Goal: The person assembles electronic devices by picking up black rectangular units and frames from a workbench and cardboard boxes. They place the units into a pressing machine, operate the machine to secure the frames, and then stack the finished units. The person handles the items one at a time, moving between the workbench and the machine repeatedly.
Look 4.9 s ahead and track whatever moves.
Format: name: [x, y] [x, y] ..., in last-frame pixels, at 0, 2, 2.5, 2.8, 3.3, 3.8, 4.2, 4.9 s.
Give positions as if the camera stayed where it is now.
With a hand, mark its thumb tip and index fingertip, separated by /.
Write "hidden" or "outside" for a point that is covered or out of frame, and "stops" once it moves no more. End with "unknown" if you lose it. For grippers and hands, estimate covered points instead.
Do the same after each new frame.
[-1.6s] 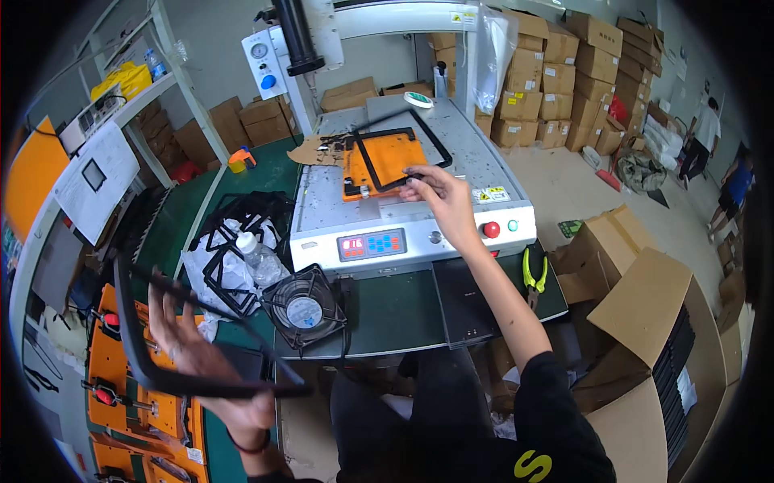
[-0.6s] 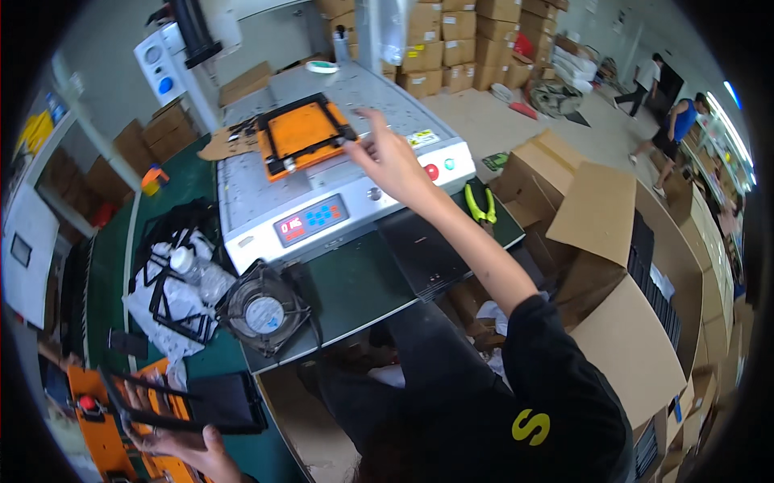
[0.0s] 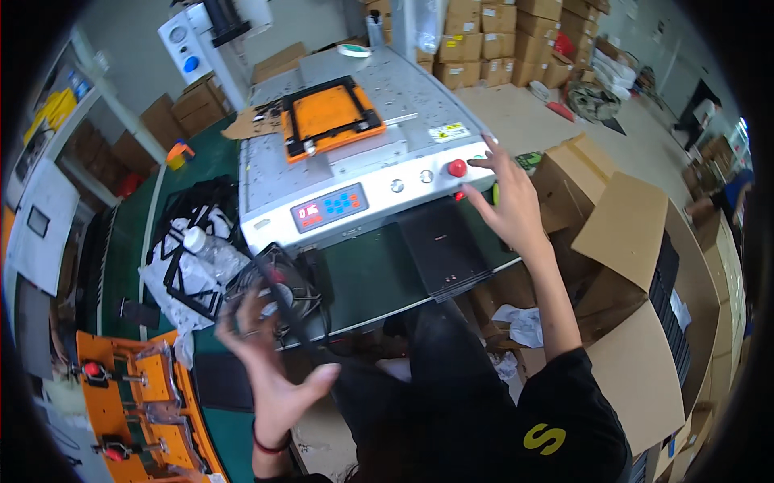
black plastic tablet frame: [288, 316] [325, 330] [326, 325] [326, 327] [329, 332] [293, 367] [244, 466] outside
black back panel with logo: [443, 245] [329, 326] [327, 323] [323, 323] [331, 330] [292, 367] [242, 469] outside
left hand: [328, 368]/[225, 302] [271, 353]/[336, 307] [270, 346]/[334, 298] [270, 344]/[336, 298] [261, 340]/[338, 285] [288, 390]/[267, 367] outside/[235, 473] unknown
right hand: [460, 201]/[484, 139] [368, 371]/[346, 359] [358, 367]/[343, 356] [357, 365]/[335, 350] [381, 386]/[371, 307] [338, 359]/[326, 342] [312, 469]/[278, 465] outside

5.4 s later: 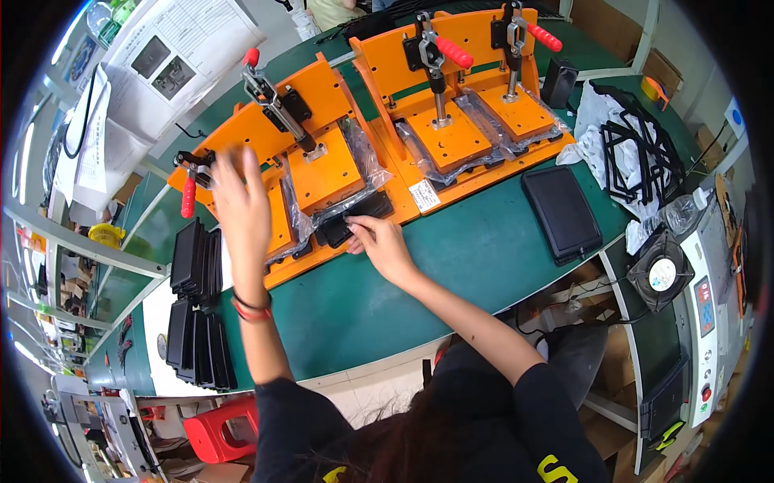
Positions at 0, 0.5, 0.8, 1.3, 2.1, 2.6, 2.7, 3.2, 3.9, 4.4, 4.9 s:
black plastic tablet frame: [352, 217] [340, 224] [343, 222] [341, 226] [344, 215] [329, 222] [329, 222] hidden hidden hidden [338, 212]
black back panel with logo: [352, 217] [340, 224] [343, 222] [341, 226] [344, 215] [329, 222] [329, 222] hidden hidden hidden [339, 211]
black framed tablet back cover: hidden hidden hidden hidden hidden [342, 213] [343, 212] [355, 224] [377, 257] [437, 286] [501, 246]
clear plastic sheet: [345, 197] [345, 197] [333, 204] [330, 205] [331, 198] [327, 200] [327, 200] [332, 202] [330, 209] [356, 221] [379, 306]
left hand: [239, 157]/[232, 150] [281, 235]/[273, 239] [303, 260]/[294, 255] [311, 254]/[293, 242] [322, 241]/[314, 223] [318, 241]/[304, 226] [315, 242]/[302, 228] [293, 254]/[285, 234] [268, 242]/[280, 229] [293, 248]/[299, 241] [303, 291]/[306, 280]
right hand: [349, 230]/[342, 225] [343, 233]/[338, 225] [342, 234]/[336, 226] [340, 238]/[334, 230] [334, 234]/[328, 228] [356, 225]/[349, 213] [355, 224]/[347, 212] [385, 248]/[379, 241] [412, 258]/[419, 240] [482, 276]/[476, 272] [440, 270]/[442, 233]

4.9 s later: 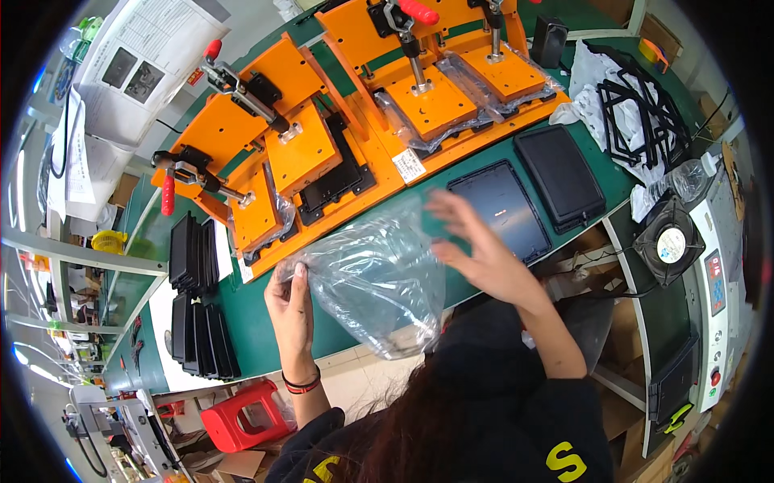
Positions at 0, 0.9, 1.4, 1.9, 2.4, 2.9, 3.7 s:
clear plastic sheet: [373, 280] [364, 247] [340, 204] [329, 182] stops
red-handled toggle clamp lever: [213, 51] [213, 51] [213, 51] [213, 51] [208, 53] [263, 83] [238, 111]
orange press plate: [301, 150] [301, 150] [301, 150] [301, 150] [301, 150] [324, 161] [332, 168]
left hand: [294, 268]/[298, 257] [348, 270]/[333, 242] [330, 240]/[289, 205] [305, 187]/[277, 159] [190, 52]/[207, 57] [287, 66]/[296, 72] [485, 191]/[460, 150]
right hand: [432, 241]/[434, 202] [400, 249]/[402, 222] [373, 205]/[364, 155] [352, 160]/[346, 131] [392, 163]/[379, 143] [491, 192]/[478, 170] [513, 264]/[510, 271]

